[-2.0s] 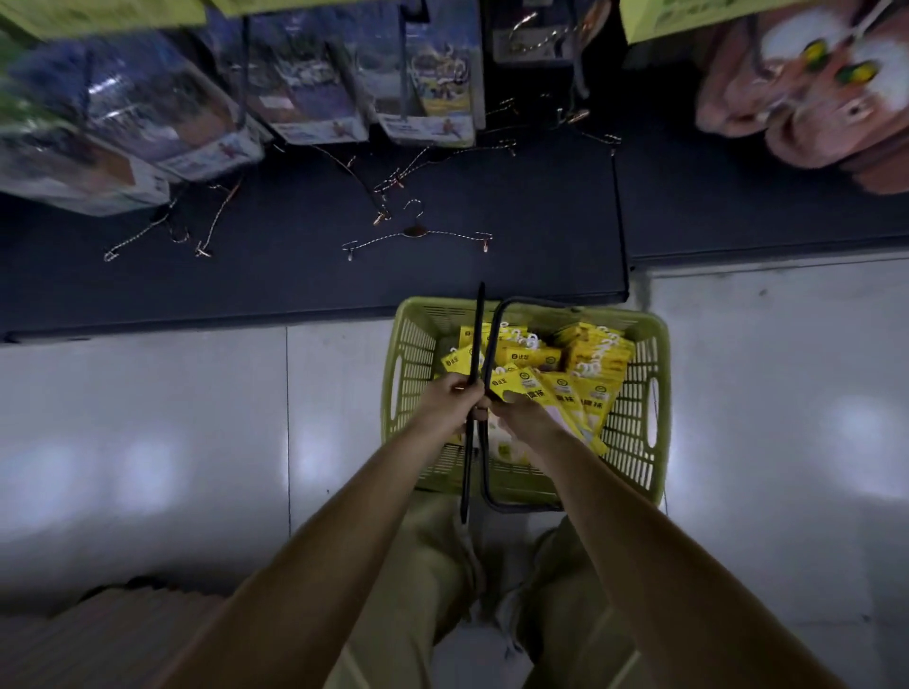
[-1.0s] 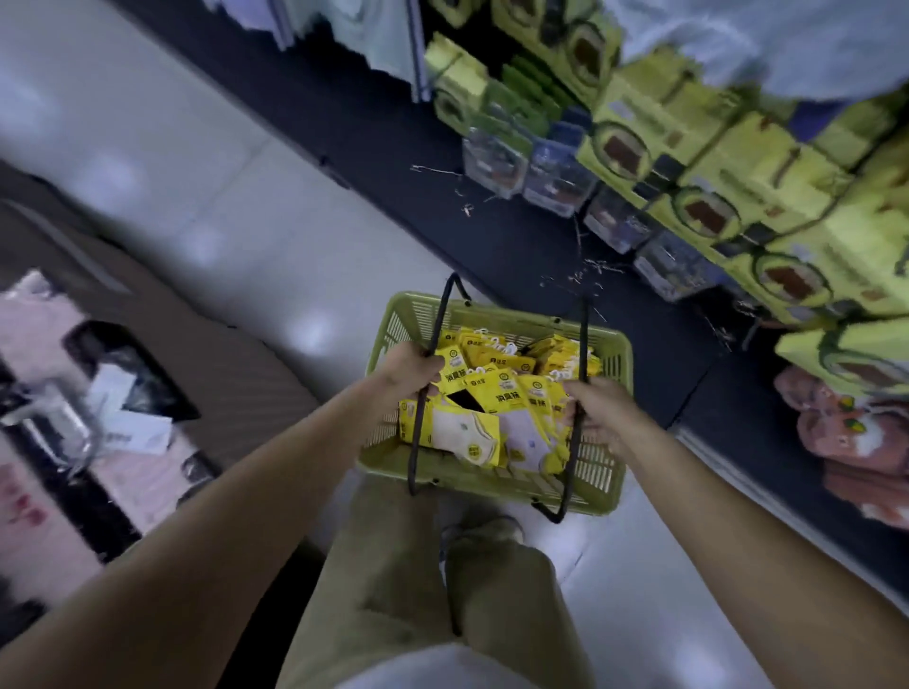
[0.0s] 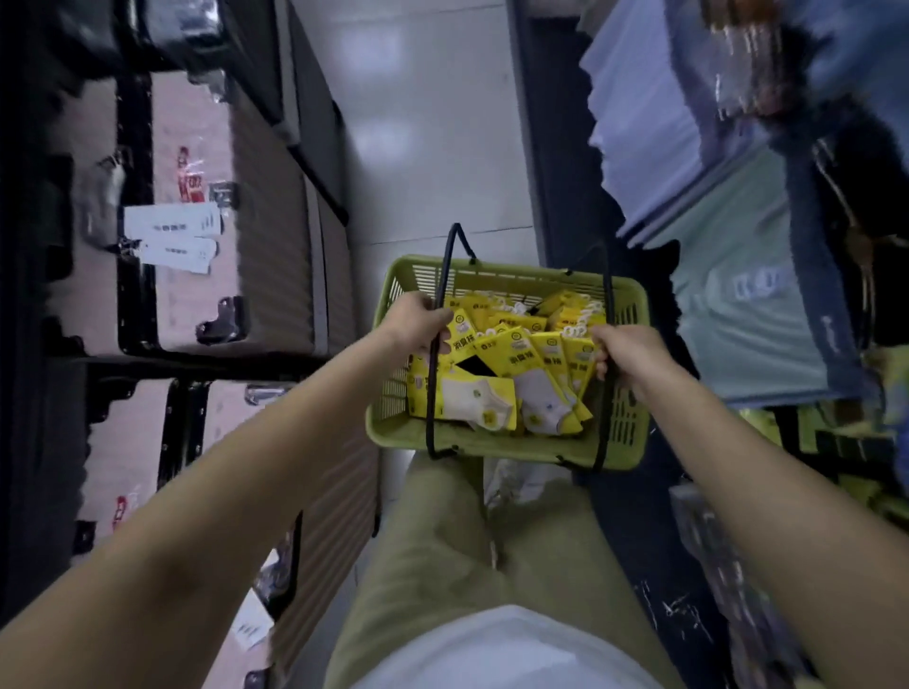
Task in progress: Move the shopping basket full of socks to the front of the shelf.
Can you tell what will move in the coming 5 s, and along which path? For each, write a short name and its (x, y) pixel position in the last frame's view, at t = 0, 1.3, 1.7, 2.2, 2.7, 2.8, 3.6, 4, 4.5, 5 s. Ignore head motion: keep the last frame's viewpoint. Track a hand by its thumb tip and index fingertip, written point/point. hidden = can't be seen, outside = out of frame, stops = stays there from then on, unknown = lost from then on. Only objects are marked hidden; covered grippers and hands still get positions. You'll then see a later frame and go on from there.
green shopping basket of socks: (508, 364) outside outside outside outside outside outside outside outside outside
left hand: (450, 311)/(446, 318) outside outside outside outside outside outside outside outside outside
right hand: (589, 330)/(590, 343) outside outside outside outside outside outside outside outside outside

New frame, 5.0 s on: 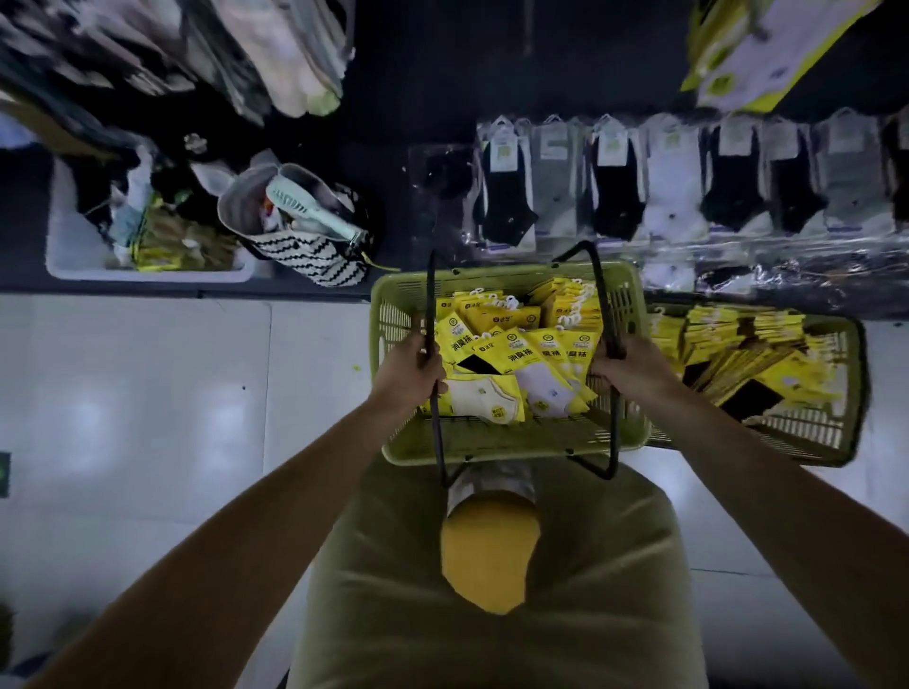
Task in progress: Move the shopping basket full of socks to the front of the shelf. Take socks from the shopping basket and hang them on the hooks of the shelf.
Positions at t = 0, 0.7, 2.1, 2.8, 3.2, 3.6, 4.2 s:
green shopping basket of socks: (508, 365) (483, 370) stops
lavender socks on yellow card: (537, 376) (537, 376) (537, 376) (495, 401) (498, 397) (500, 402) (499, 356)
left hand: (436, 350)/(437, 358) (430, 357)/(430, 357) (431, 392)/(415, 368) (488, 357)/(468, 341) (494, 358)/(477, 340) (498, 366)/(480, 337) (506, 310)/(500, 288)
right hand: (593, 357)/(596, 363) (538, 362)/(536, 370) (534, 390)/(543, 362) (509, 369)/(555, 348) (502, 370)/(543, 343) (501, 374)/(526, 356) (513, 311)/(515, 299)

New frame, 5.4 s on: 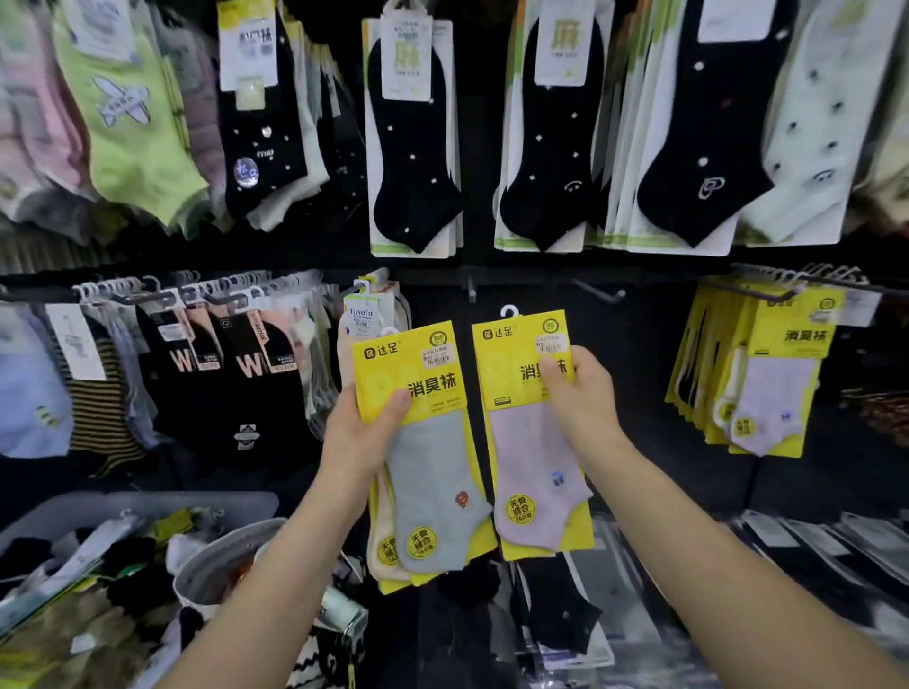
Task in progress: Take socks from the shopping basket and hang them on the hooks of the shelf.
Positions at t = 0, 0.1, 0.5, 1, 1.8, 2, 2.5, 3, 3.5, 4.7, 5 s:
lavender socks on yellow card: (533, 433) (527, 415) (509, 380) (473, 388) (430, 387) stops
gray socks on yellow card: (425, 452) (417, 441) (406, 425) (414, 442) (525, 418) (510, 424) (498, 447) (505, 450) (504, 458) (487, 417) (477, 394)
cream socks on yellow card: (381, 519) (372, 507) (359, 485) (360, 507) (405, 449) (395, 449) (384, 453) (379, 457) (378, 464) (382, 467) (393, 475)
left hand: (405, 390)/(397, 376) (400, 381)/(393, 369) (385, 368)/(383, 355) (397, 370)/(388, 360) (381, 366)/(389, 362) (371, 364)/(379, 362) (357, 368)/(364, 365) (354, 370)/(359, 366) (355, 375)/(362, 373) (360, 378)/(367, 378) (378, 382)/(383, 385)
right hand: (546, 355)/(540, 358) (541, 340)/(536, 342) (508, 326)/(506, 329) (503, 343)/(517, 344) (535, 334)/(539, 328) (514, 335)/(518, 328) (503, 326)/(510, 327) (512, 331)/(516, 331) (507, 327)/(507, 333) (500, 329)/(504, 334) (506, 341)/(517, 341)

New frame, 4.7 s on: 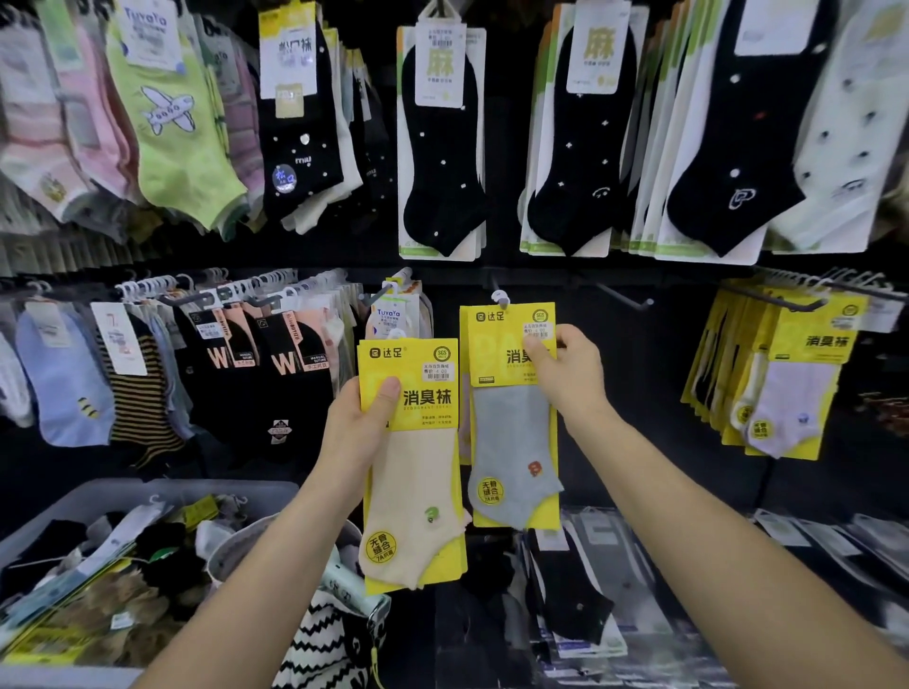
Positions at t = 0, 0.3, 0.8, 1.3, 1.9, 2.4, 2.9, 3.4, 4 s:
gray socks on yellow card: (513, 416) (501, 393) (520, 393) (523, 391) (534, 425) (546, 460) (512, 394) (524, 420) (524, 420)
cream socks on yellow card: (413, 463) (425, 470) (462, 467) (463, 440) (472, 468) (469, 510) (442, 482) (460, 484) (489, 480)
left hand: (393, 377)/(398, 378) (410, 382)/(415, 385) (449, 380)/(448, 376) (454, 367)/(455, 360) (457, 395)/(465, 380) (473, 441)/(472, 415) (432, 403)/(438, 392) (464, 409)/(457, 393) (459, 401)/(473, 404)
right hand: (526, 332)/(530, 337) (530, 342)/(540, 342) (542, 302)/(551, 316) (525, 306)/(526, 304) (525, 320)/(526, 318) (523, 339)/(519, 345) (505, 288)/(500, 288) (485, 338)/(495, 346) (515, 338)/(513, 343)

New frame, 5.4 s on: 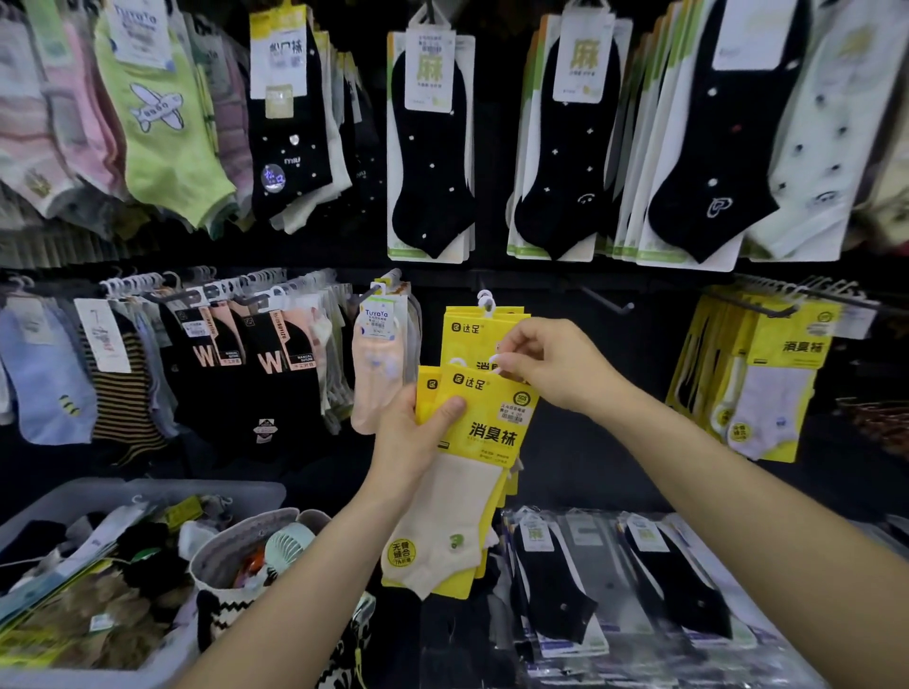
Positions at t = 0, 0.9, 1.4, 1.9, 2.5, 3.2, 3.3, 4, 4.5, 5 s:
cream socks on yellow card: (459, 482) (476, 402) (483, 338) hidden hidden hidden hidden hidden hidden hidden
pale pink socks on yellow card: hidden (392, 475) (473, 481) (473, 427) (487, 400) (470, 383) stops
left hand: (456, 394)/(454, 386) (374, 380)/(380, 387) (477, 384)/(479, 387) (442, 357)/(435, 360) (462, 365)/(449, 352) (451, 528)/(415, 507) (457, 607)/(423, 582) outside outside outside
right hand: (490, 356)/(498, 359) (499, 289)/(490, 294) (499, 353)/(505, 362) (491, 293)/(491, 305) (496, 294)/(493, 301) (551, 536)/(557, 523) (564, 621)/(569, 611) outside outside outside

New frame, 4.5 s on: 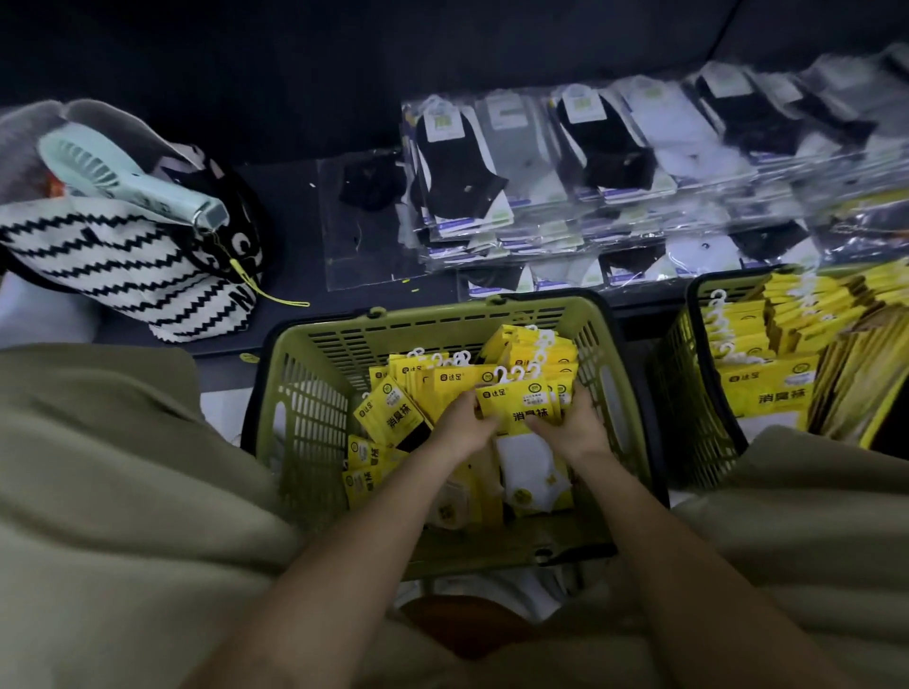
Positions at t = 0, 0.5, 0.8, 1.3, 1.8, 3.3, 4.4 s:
white butterfly socks on yellow card: (528, 448) (554, 424) (541, 378) (282, 49) hidden hidden outside
bunch of white socks on yellow cards: (518, 443) (520, 442) (504, 412) (415, 311) (289, 191) outside outside
left hand: (498, 412)/(485, 393) (511, 405)/(485, 384) (500, 368)/(484, 357) (447, 237)/(433, 216) (321, 65)/(310, 45) outside outside
right hand: (524, 421)/(567, 384) (525, 411)/(557, 388) (517, 372)/(555, 352) (476, 225)/(480, 210) (365, 40)/(395, 61) outside unknown

